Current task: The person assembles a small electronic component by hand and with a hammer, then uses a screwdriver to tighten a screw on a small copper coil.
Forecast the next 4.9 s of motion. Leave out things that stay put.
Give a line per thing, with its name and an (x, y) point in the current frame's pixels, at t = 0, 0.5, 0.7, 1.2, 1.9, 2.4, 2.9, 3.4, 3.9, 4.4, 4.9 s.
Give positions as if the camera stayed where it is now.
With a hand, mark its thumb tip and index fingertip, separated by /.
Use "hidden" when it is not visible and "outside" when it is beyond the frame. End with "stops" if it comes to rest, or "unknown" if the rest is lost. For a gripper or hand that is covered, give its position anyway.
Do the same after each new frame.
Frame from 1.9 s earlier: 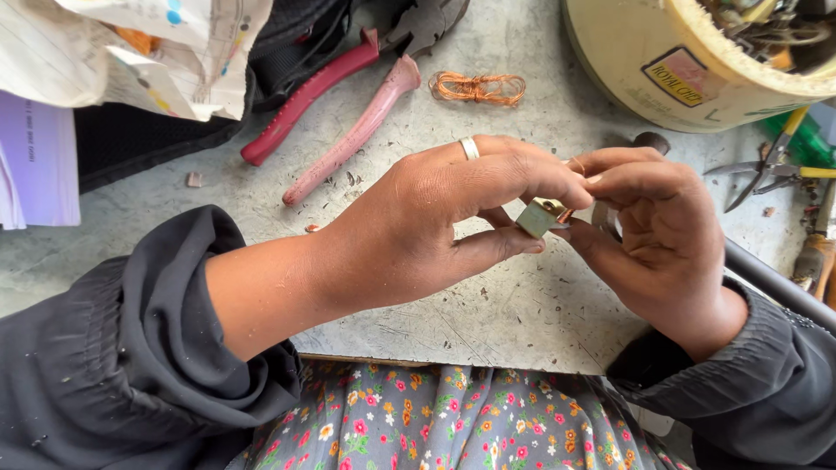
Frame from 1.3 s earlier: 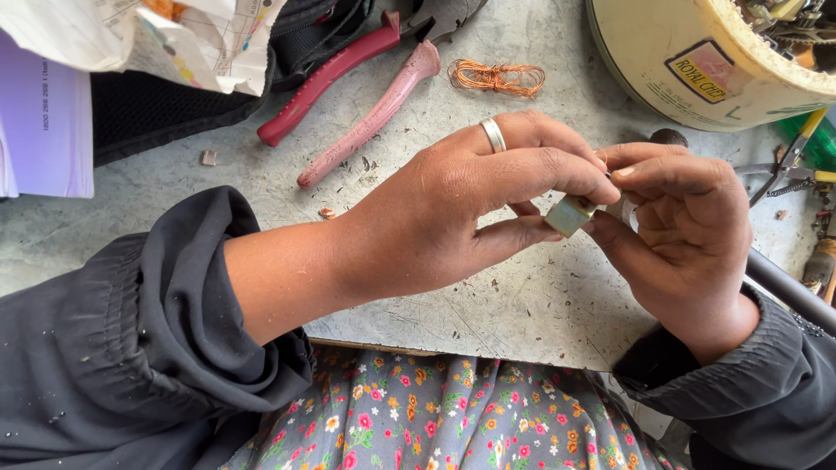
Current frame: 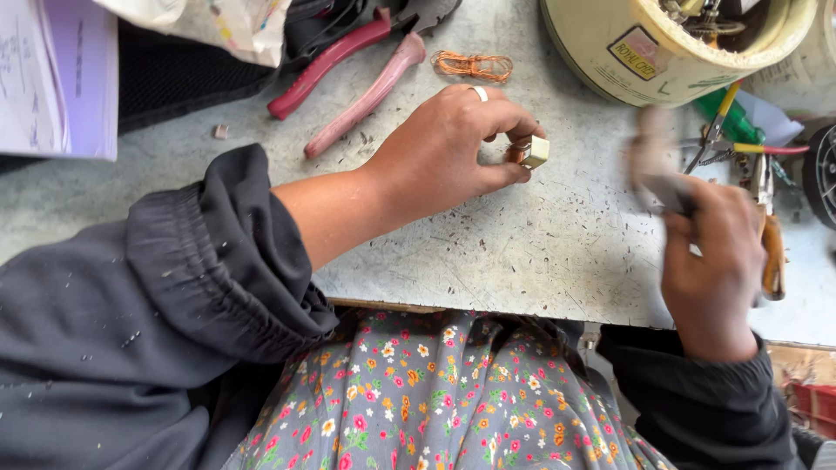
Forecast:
small U-shaped metal bracket: (536, 151) (537, 150) (531, 148) (540, 152) (548, 154) (553, 149) (545, 150) (561, 165) (566, 155) (555, 148) (559, 146)
small copper coil on white bobbin: (517, 153) (519, 152) (514, 153) (520, 157) (526, 158) (528, 156) (526, 154) (535, 167) (540, 154) (534, 151) (541, 148)
claw hammer: (673, 196) (755, 150) (724, 154) (745, 177) (774, 184) (678, 181) (647, 199) (711, 207) (814, 192) (687, 206) (675, 211)
left hand: (523, 169)/(535, 134) (520, 174)/(517, 150) (519, 178)/(516, 152) (524, 173)/(525, 151) (532, 184)/(534, 153) (536, 177)/(547, 132) (551, 185)/(561, 140) (557, 188)/(557, 158) (556, 191)/(550, 159) (560, 188)/(575, 128) (551, 178)/(571, 132)
right hand: (658, 218)/(674, 190) (763, 198)/(752, 186) (702, 202)/(713, 151) (742, 222)/(777, 158) (693, 220)/(690, 202) (690, 215)/(715, 157) (655, 222)/(668, 174) (701, 238)/(716, 193) (709, 235)/(734, 183) (687, 231)/(715, 164) (672, 232)/(694, 183)

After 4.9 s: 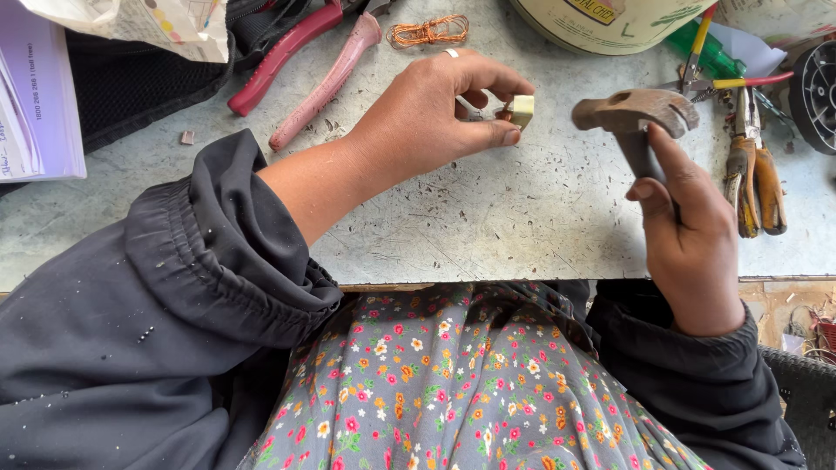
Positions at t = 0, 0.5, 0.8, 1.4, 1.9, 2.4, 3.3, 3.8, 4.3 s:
small U-shaped metal bracket: (521, 110) (529, 105) (527, 110) (524, 112) (528, 107) (535, 113) (523, 90) (499, 97) (474, 48)
small copper coil on white bobbin: (504, 114) (513, 108) (510, 113) (507, 116) (505, 113) (514, 119) (509, 88) (506, 67) (520, 50)
claw hammer: (643, 159) (629, 161) (794, 156) (652, 121) (649, 132) (647, 143) (654, 111) stops
left hand: (517, 143)/(531, 94) (524, 124)/(530, 89) (514, 129)/(519, 96) (512, 132)/(523, 94) (508, 134)/(510, 103) (517, 130)/(521, 104) (509, 111)/(546, 72) (487, 89)/(508, 26) (478, 48)/outside
right hand: (644, 182)/(659, 130) (634, 180)/(647, 137) (761, 185)/(749, 168) (659, 169)/(645, 141) (685, 158)/(685, 112) (653, 165)/(654, 110) (568, 143)/(592, 40) (505, 98)/(520, 42) (527, 78)/(537, 20)

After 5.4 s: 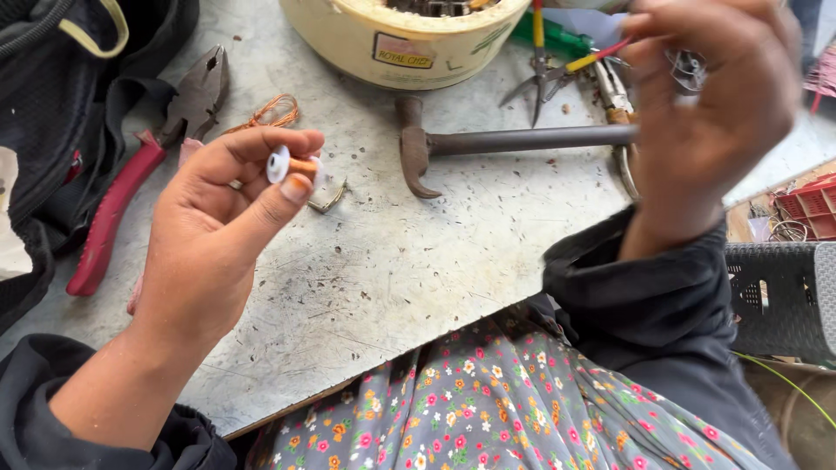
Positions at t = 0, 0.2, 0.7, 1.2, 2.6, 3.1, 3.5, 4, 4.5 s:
small copper coil on white bobbin: (299, 168) (259, 165) (118, 204) (302, 242) (369, 202) (366, 244) (363, 241) (369, 214) (364, 224)
green-handled screwdriver: (549, 35) (549, 35) (549, 35) (541, 47) (713, 38) (505, 202) (439, 234) stops
red and yellow handled snips: (549, 76) (549, 76) (549, 76) (543, 85) hidden (553, 93) stops
left hand: (299, 190)/(301, 142) (267, 176)/(264, 125) (121, 225)/(125, 180) (301, 260)/(289, 190) (363, 222)/(344, 171) (412, 257)/(409, 223) (338, 248)/(355, 188) (348, 226)/(364, 178) (341, 229)/(357, 183)
right hand: (620, 43)/(642, 12) (679, 78)/(675, 58) (586, 81)/(582, 72) (554, 62)/(561, 39) (699, 9)/outside (515, 218)/(562, 213) (460, 268)/(472, 243) (476, 300)/(483, 272) (485, 300)/(493, 268)

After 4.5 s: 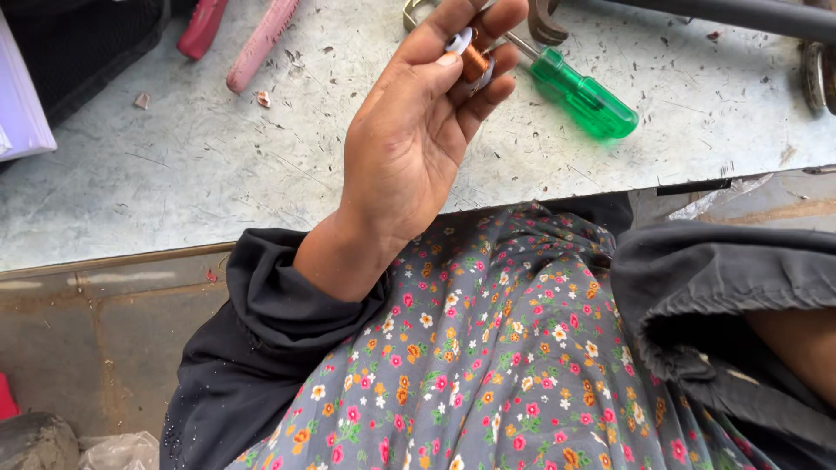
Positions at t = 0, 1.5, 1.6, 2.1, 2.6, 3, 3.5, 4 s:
small copper coil on white bobbin: (472, 60) (513, 87) (510, 72) (402, 71) (383, 95) (398, 100) (343, 108) (331, 98)
green-handled screwdriver: (564, 81) (589, 122) (595, 118) (580, 218) (536, 251) (538, 246) (495, 249) (495, 258)
left hand: (444, 57)/(480, 1) (482, 87)/(530, 11) (477, 78)/outside (368, 76)/outside (335, 92)/(376, 36) (343, 87)/(401, 47) (279, 54)/(347, 96) (288, 54)/(345, 80)
right hand: (582, 202)/(609, 163) (595, 139)/(618, 87) (609, 138)/(625, 85) (592, 236)/(583, 170) (539, 261)/(516, 199) (541, 261)/(512, 194) (494, 260)/(467, 198) (495, 266)/(468, 203)

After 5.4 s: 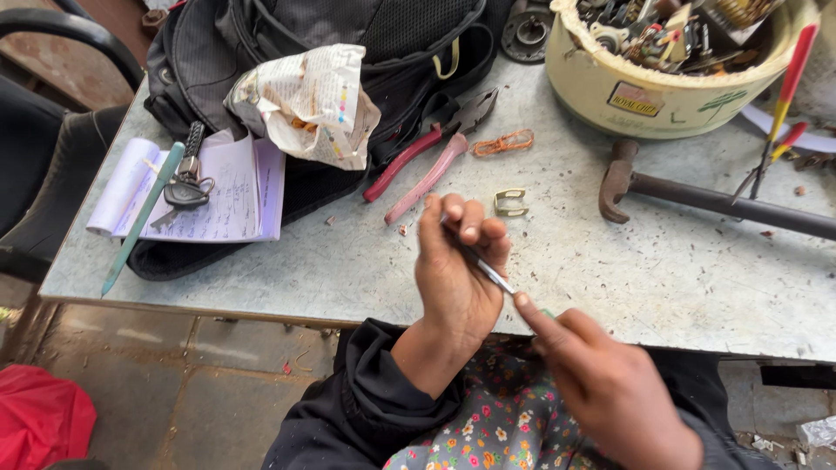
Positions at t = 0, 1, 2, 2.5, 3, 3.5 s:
small copper coil on white bobbin: (447, 221) (484, 237) (481, 251) (482, 239) (483, 229) (483, 219)
green-handled screwdriver: (522, 304) (585, 330) (592, 355) (563, 358) (532, 327) (746, 249)
left hand: (433, 201)/(461, 224) (455, 208)/(484, 217) (442, 215)/(483, 235) (444, 221)/(477, 244) (440, 207)/(466, 228) (453, 206)/(483, 204)
right hand: (548, 355)/(522, 295) (597, 364)/(581, 304) (614, 390)/(584, 326) (587, 396)/(555, 325) (547, 360)/(524, 291) (731, 267)/(750, 208)

